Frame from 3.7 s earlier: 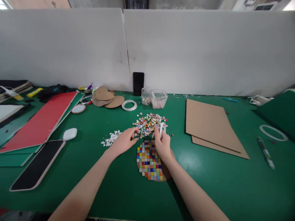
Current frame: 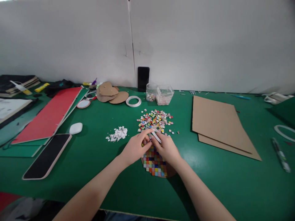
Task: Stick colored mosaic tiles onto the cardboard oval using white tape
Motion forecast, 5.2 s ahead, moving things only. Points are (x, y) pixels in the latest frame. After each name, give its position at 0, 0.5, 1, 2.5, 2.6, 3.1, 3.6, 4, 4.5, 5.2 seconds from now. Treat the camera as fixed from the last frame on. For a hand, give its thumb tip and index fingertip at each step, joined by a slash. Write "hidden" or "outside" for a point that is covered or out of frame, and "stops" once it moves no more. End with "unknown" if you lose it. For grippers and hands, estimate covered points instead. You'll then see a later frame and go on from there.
white tape roll: (156, 137) (164, 131) (165, 131) (179, 126) (177, 128) (175, 137) (170, 138) stops
left hand: (150, 143)/(154, 132) (141, 129)/(143, 128) (140, 128)/(143, 127) (142, 133)/(141, 132) (142, 134)/(140, 133) (148, 136)/(148, 134) (149, 140)/(150, 138) (147, 141)/(148, 135) (152, 143)/(145, 145) (146, 135)/(144, 145)
right hand: (152, 136)/(153, 142) (159, 131)/(156, 133) (158, 131)/(157, 135) (176, 122)/(176, 117) (180, 122)/(176, 121) (157, 131)/(158, 142) (153, 135)/(153, 147) (150, 138)/(149, 147) (150, 138)/(152, 147) (152, 137)/(155, 146)

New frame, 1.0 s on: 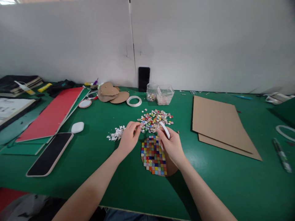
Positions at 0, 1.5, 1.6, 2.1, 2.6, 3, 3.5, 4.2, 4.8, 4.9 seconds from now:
white tape roll: (165, 130) (179, 125) (177, 127) (175, 136) (169, 136) (169, 137) (169, 138) (171, 137) (182, 136) (184, 136)
left hand: (141, 127)/(143, 126) (142, 133)/(141, 131) (143, 133)/(141, 132) (148, 135)/(148, 132) (149, 139)/(150, 137) (147, 140)/(148, 134) (153, 142)/(146, 143) (147, 133)/(144, 144) (146, 131)/(144, 145) (146, 131)/(144, 145)
right hand: (158, 130)/(157, 134) (176, 122)/(176, 116) (180, 121)/(176, 120) (157, 130)/(158, 141) (153, 133)/(153, 146) (150, 137)/(149, 145) (150, 136)/(152, 146) (153, 135)/(155, 145) (162, 128)/(163, 137) (164, 126)/(164, 134)

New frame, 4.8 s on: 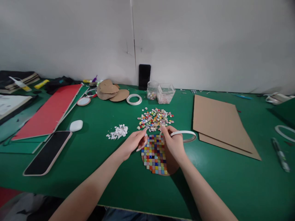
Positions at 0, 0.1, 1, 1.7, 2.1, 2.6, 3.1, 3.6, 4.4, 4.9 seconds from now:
left hand: (147, 130)/(145, 145) (147, 130)/(145, 145) (141, 126)/(142, 121) (150, 130)/(151, 123) (154, 122)/(153, 120) (153, 120)/(151, 120) (155, 121)/(152, 120) (150, 118)/(150, 120) (150, 111)/(146, 121) (153, 116)/(150, 123)
right hand: (163, 127)/(163, 136) (165, 125)/(165, 133) (168, 125)/(164, 124) (170, 123)/(166, 123) (171, 123)/(166, 123) (171, 124)/(165, 123) (171, 123)/(167, 123) (171, 123)/(167, 123) (172, 123)/(169, 124) (162, 128)/(158, 122)

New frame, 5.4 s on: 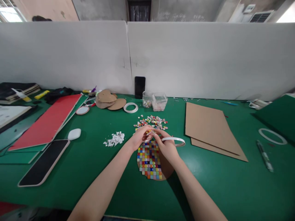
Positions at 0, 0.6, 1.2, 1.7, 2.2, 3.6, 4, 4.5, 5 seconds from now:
left hand: (152, 128)/(149, 133) (151, 131)/(148, 133) (151, 125)/(148, 132) (151, 123)/(147, 132) (153, 125)/(148, 127) (147, 124)/(147, 123) (145, 121)/(145, 121) stops
right hand: (154, 135)/(152, 131) (153, 137)/(153, 130) (154, 135)/(152, 132) (156, 133)/(152, 128) (156, 134)/(152, 127) (165, 127)/(160, 129) (163, 129)/(158, 129) (160, 131)/(158, 131) (159, 131)/(155, 130)

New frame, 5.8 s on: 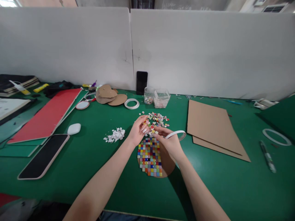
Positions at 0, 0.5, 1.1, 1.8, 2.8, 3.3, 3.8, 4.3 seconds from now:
left hand: (147, 117)/(146, 119) (150, 119)/(149, 122) (158, 127)/(159, 124) (161, 130)/(161, 131) (158, 127)/(158, 134) (159, 128)/(159, 134) (160, 129)/(158, 136) (160, 132)/(160, 136)
right hand: (154, 134)/(155, 129) (159, 129)/(157, 127) (160, 130)/(157, 129) (163, 130)/(162, 127) (161, 130)/(159, 125) (162, 128)/(160, 126) (161, 127)/(159, 127) (161, 129)/(159, 128)

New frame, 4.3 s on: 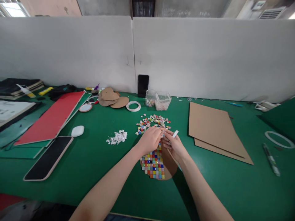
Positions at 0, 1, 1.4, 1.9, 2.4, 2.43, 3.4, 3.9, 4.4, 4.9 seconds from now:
white tape roll: (175, 134) (172, 136) (172, 133) (160, 122) (164, 121) (164, 122) (166, 119) (156, 120) (154, 120) (166, 116)
left hand: (161, 134)/(162, 138) (159, 133)/(160, 138) (156, 128)/(157, 133) (146, 119)/(149, 117) (144, 118)/(147, 120) (143, 118)/(146, 120) (144, 117)/(145, 124) (150, 121)/(147, 127) (147, 119)/(152, 125) (150, 122)/(152, 122)
right hand: (163, 132)/(161, 130) (163, 131)/(165, 135) (157, 126)/(157, 126) (146, 118)/(144, 118) (154, 118)/(149, 115) (154, 118)/(150, 115) (154, 122)/(152, 122) (151, 119)/(153, 128) (151, 120)/(152, 129) (159, 115)/(155, 120)

